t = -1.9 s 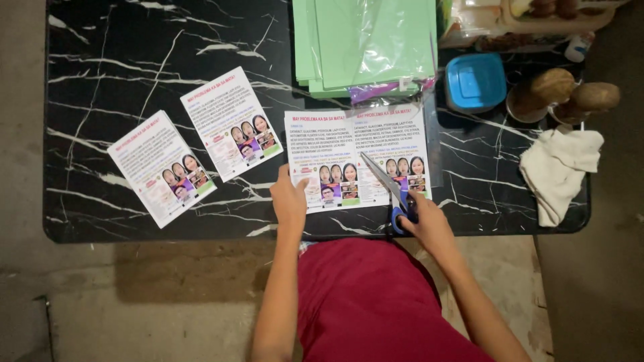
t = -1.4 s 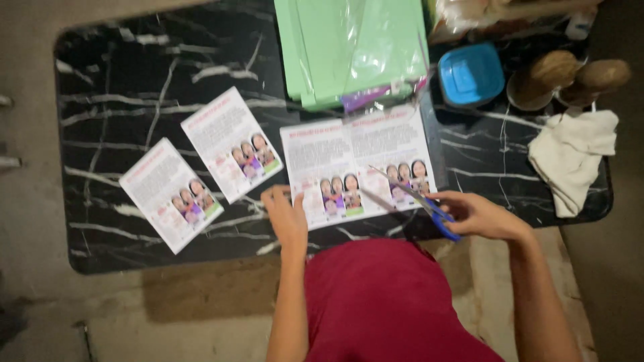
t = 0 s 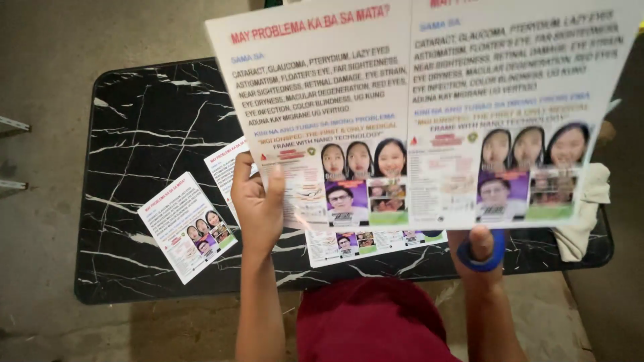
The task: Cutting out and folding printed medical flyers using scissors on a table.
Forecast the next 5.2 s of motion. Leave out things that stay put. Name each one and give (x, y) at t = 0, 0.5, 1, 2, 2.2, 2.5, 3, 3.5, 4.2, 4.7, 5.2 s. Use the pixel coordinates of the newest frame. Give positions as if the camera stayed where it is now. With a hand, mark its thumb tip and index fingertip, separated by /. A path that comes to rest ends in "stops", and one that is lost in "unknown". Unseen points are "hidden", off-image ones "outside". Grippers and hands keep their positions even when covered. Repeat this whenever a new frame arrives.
blue-handled scissors: (483, 246) (478, 220) (420, 263) (423, 250) (422, 250) (422, 250) (424, 252) stops
printed sheet with two flyers: (411, 113) (390, 83) (413, 82) (415, 116) (415, 119) (417, 122) (420, 124) (421, 128) (421, 127) (424, 130) (427, 131)
left hand: (276, 168)/(270, 155) (301, 153)/(284, 126) (301, 154)/(270, 123) (303, 169)/(272, 134) (303, 169)/(271, 133) (304, 171)/(272, 133) (306, 170)/(273, 134) (307, 170)/(274, 135) (314, 169)/(282, 135) (314, 168)/(285, 133) (317, 169)/(287, 138)
right hand: (477, 233)/(468, 181) (469, 248)/(460, 218) (422, 331)/(390, 257) (432, 317)/(397, 244) (429, 313)/(397, 244) (429, 313)/(396, 244) (429, 317)/(399, 246) (431, 319)/(399, 247) (430, 307)/(399, 245) (431, 315)/(401, 246) (433, 313)/(401, 247)

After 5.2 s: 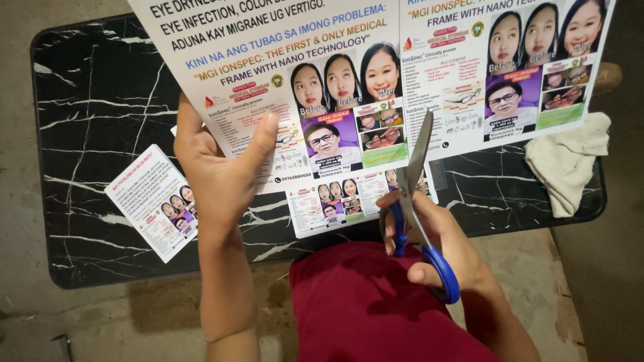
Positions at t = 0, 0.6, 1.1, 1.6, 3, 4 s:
left hand: (272, 119)/(232, 84) (271, 120)/(230, 83) (270, 120)/(228, 87) (269, 120)/(226, 86) (268, 123)/(223, 94) (268, 127)/(224, 97)
right hand: (413, 273)/(381, 205) (412, 271)/(382, 205) (412, 269)/(382, 205) (413, 272)/(382, 208) (402, 264)/(387, 213) (397, 258)/(387, 215)

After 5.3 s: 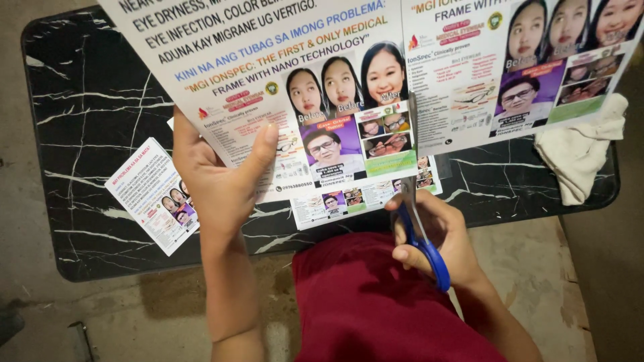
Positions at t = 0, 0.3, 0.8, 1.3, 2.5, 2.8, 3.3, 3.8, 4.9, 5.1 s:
blue-handled scissors: (412, 198) (412, 197) (412, 199) (412, 199) (404, 213) (404, 208) (402, 206) (397, 205) (402, 204) (402, 202)
printed sheet with two flyers: (402, 60) (407, 63) (412, 68) (411, 69) (359, 90) (362, 89) (361, 88) (359, 94) (361, 94) (363, 101)
left hand: (269, 130)/(224, 99) (273, 143)/(226, 110) (278, 148)/(233, 111) (276, 149)/(230, 110) (311, 77)/outside (299, 57)/(270, 6) (289, 57)/(245, 24) (300, 63)/(260, 21) (304, 70)/(272, 25) (308, 76)/(290, 22)
right hand: (392, 252)/(389, 208) (389, 251)/(388, 205) (389, 242)/(388, 203) (388, 237)/(388, 203) (395, 261)/(384, 217) (397, 260)/(386, 219) (397, 267)/(391, 221) (391, 257)/(385, 224) (394, 254)/(390, 219) (394, 255)/(388, 216)

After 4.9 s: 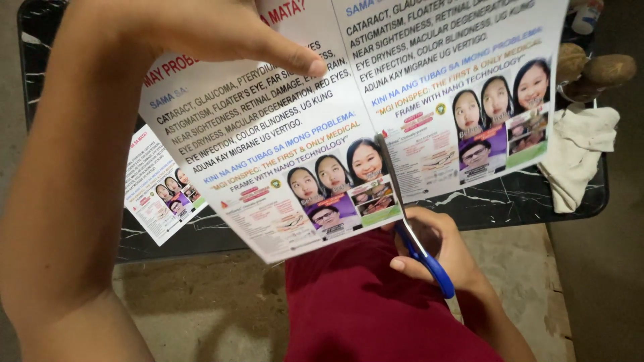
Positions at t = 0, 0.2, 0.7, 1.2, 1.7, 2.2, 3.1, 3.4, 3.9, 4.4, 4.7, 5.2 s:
printed sheet with two flyers: (366, 106) (368, 113) (370, 111) (377, 117) (375, 116) (372, 119) (361, 139) (373, 141) (378, 137) stops
left hand: (310, 82)/(277, 33) (314, 88)/(296, 30) (317, 89)/(294, 26) (323, 90)/(302, 40) (322, 86)/(308, 34) (317, 89)/(307, 38) (326, 123)/(342, 80) (336, 129)/(349, 87) (339, 128)/(353, 88) (339, 127)/(357, 88) (341, 125)/(356, 86) (343, 127)/(361, 85)
right hand: (394, 263)/(390, 228) (394, 264)/(388, 224) (390, 256)/(388, 226) (395, 260)/(391, 228) (395, 254)/(392, 230) (393, 254)/(396, 233) (406, 279)/(404, 227) (402, 272)/(401, 221) (401, 268)/(390, 213) (399, 265)/(395, 216) (398, 264)/(397, 217) (394, 261)/(398, 216)

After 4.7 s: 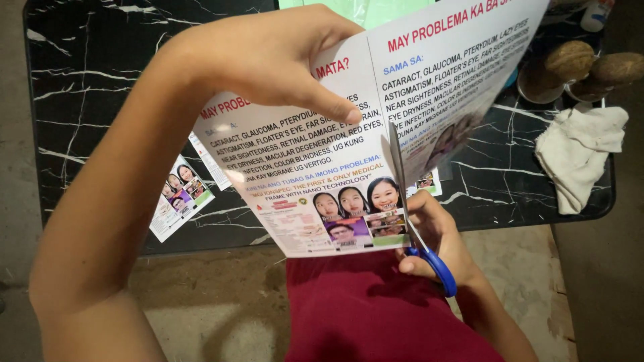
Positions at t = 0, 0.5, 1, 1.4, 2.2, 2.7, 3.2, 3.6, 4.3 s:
blue-handled scissors: (406, 209) (405, 207) (409, 208) (409, 206) (408, 202) (409, 203) (407, 200) stops
left hand: (350, 125)/(366, 85) (353, 127)/(371, 85) (355, 128)/(372, 85) (352, 127)/(367, 86) (353, 132)/(373, 84) (354, 131)/(371, 91) (355, 135)/(375, 93) (356, 136)/(375, 89) (356, 141)/(378, 92)
right hand: (403, 265)/(402, 217) (398, 262)/(403, 217) (404, 264)/(401, 211) (401, 261)/(401, 212) (403, 261)/(400, 205) stops

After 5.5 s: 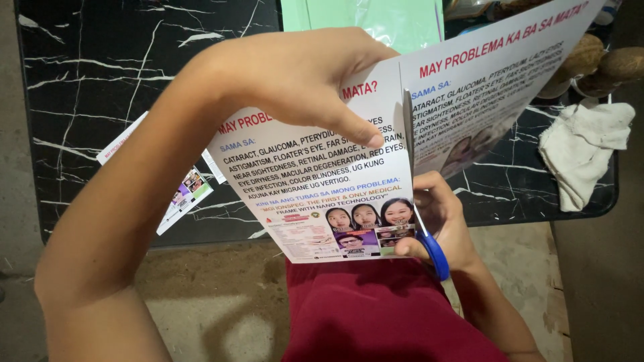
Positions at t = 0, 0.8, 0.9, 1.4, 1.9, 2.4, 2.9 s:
blue-handled scissors: (413, 187) (412, 184) (413, 184) (409, 185) (408, 182) (398, 173) (383, 163)
printed sheet with two flyers: (408, 153) (407, 162) (407, 163) (404, 170) (404, 172) (393, 168) (379, 164)
left hand: (375, 152)/(397, 102) (374, 163)/(392, 117) (375, 164)/(395, 117) (371, 164)/(384, 123) (367, 163)/(377, 124) (358, 160)/(358, 126) (346, 149)/(350, 111)
right hand: (400, 248)/(402, 192) (397, 246)/(400, 188) (397, 245)/(401, 188) (396, 251)/(398, 187) (389, 241)/(396, 186) (382, 234)/(386, 176) (365, 211)/(371, 161)

